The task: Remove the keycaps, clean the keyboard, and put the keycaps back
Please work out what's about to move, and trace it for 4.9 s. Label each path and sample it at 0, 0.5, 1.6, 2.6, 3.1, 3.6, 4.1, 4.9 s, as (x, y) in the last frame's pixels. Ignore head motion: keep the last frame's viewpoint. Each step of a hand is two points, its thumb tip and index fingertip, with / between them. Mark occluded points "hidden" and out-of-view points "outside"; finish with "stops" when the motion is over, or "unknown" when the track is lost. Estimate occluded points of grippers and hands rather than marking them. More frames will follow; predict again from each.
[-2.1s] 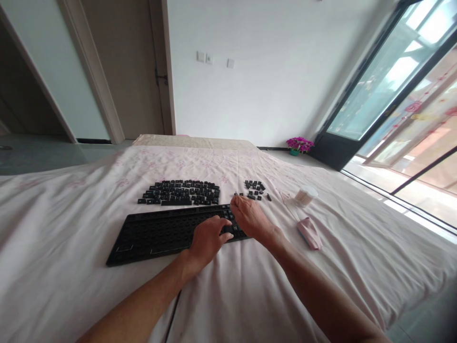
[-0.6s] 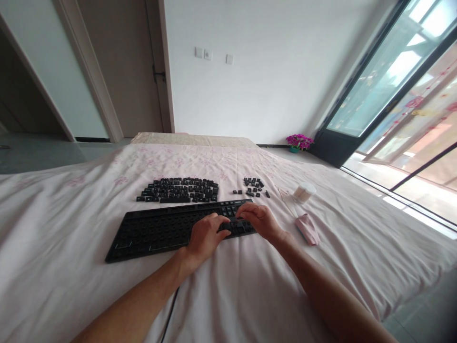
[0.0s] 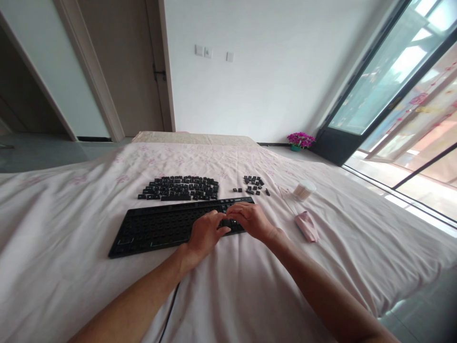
black keyboard: (183, 226) (181, 225) (184, 224) (194, 220) stops
small dark-handled prying tool: hidden (237, 201) (256, 197) (285, 221) stops
left hand: (229, 229)/(227, 221) (233, 225)/(231, 220) (231, 223)/(231, 219) (219, 222)/(219, 220) (216, 223)/(211, 220) (218, 226)/(211, 223) (218, 224)/(216, 218) (215, 212)/(214, 223)
right hand: (231, 215)/(228, 220) (236, 199)/(232, 215) (259, 186)/(250, 197) (223, 216)/(224, 219) (218, 217)/(218, 220) (219, 221)/(217, 222) (220, 221)/(216, 223) (223, 217)/(219, 215)

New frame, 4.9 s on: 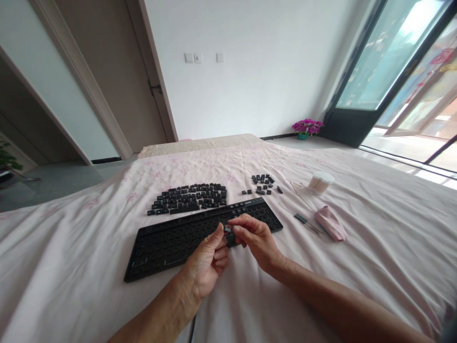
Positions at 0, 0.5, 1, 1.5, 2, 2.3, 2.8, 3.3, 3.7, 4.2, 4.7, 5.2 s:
black keycap: hidden hidden (219, 248) (218, 234) (216, 221) (228, 199) (240, 194) (238, 201) stops
black keycap: (227, 229) (226, 232) (231, 229) (233, 224) (234, 220) (248, 208) (255, 203) (247, 215) (240, 224) (236, 246) hidden hidden
left hand: (223, 224)/(224, 235) (221, 229)/(226, 238) (215, 225)/(220, 228) (217, 222)/(224, 225) (215, 217)/(213, 215) (232, 202)/(232, 196) (244, 197)/(248, 194) (244, 216)/(248, 214) (238, 225)/(239, 225) (234, 248)/(237, 244) (185, 235)/(187, 228) (170, 230)/(171, 222)
right hand: (232, 228)/(229, 225) (230, 231)/(224, 230) (233, 229)/(233, 227) (223, 247)/(218, 241) (237, 220)/(233, 214) (251, 208)/(247, 204) (258, 204)/(252, 202) (250, 214)/(246, 221) (244, 222)/(240, 232) (239, 242)/(236, 244) (259, 212)/(258, 209) (246, 227)/(245, 223)

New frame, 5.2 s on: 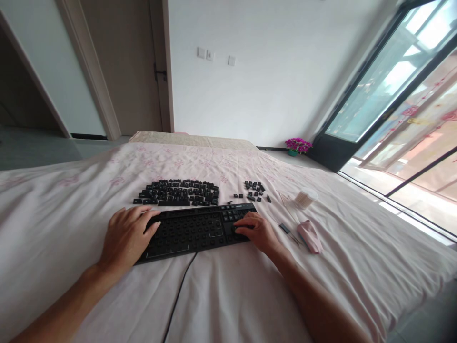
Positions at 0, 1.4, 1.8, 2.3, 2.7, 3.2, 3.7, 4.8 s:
left hand: (158, 222)/(160, 213) (157, 221)/(159, 212) (157, 220)/(158, 212) (134, 215)/(135, 210) (135, 214)/(138, 213) stops
right hand: (235, 229)/(234, 225) (235, 231)/(234, 230) (235, 232)/(236, 232) (236, 232)/(237, 232) (235, 231)/(235, 232) (241, 231)/(239, 236) (248, 243)/(235, 241) (230, 200)/(229, 198)

